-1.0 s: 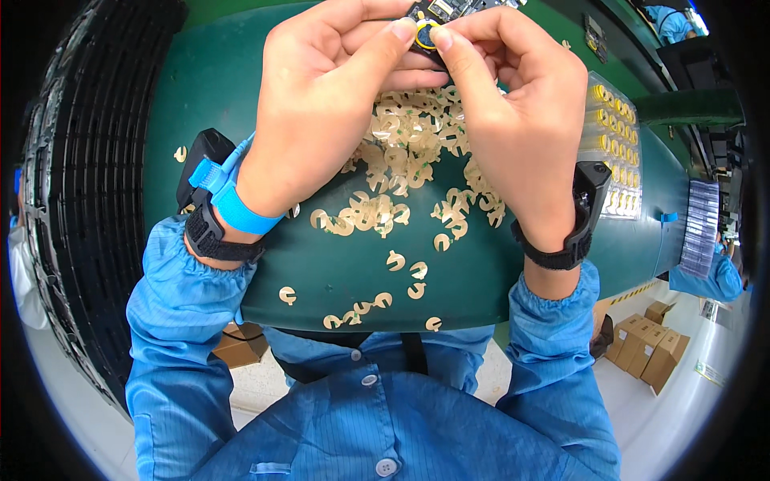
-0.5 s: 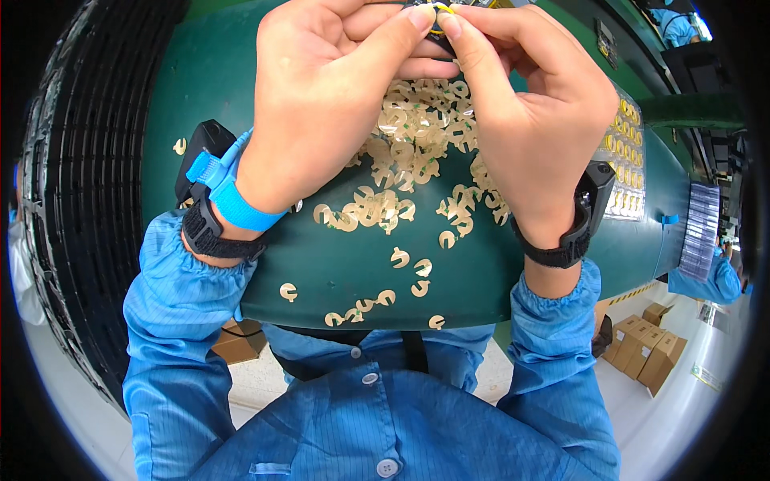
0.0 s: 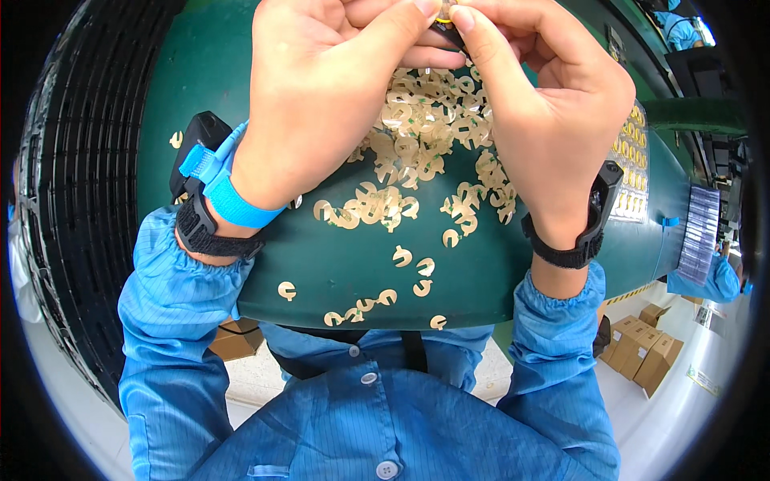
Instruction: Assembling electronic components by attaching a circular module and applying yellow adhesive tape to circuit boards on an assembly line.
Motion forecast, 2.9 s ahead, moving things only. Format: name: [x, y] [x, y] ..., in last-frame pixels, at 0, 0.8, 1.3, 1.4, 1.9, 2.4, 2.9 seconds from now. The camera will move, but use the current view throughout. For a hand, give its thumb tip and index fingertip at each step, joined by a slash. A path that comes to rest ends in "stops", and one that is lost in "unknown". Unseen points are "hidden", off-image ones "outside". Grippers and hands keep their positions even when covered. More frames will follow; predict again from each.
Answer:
black circuit board: [450, 24] [445, 23] [451, 18] [451, 17] [465, 3] outside outside
yellow-rimmed circular module: [443, 11] [439, 7] [441, 8] [442, 6] [442, 6] [436, 9] outside
right hand: [487, 36]/[492, 33] [486, 35]/[491, 27] [484, 31]/[485, 23] [483, 29]/[484, 20] [477, 18]/[477, 9] [481, 24]/[478, 8] outside

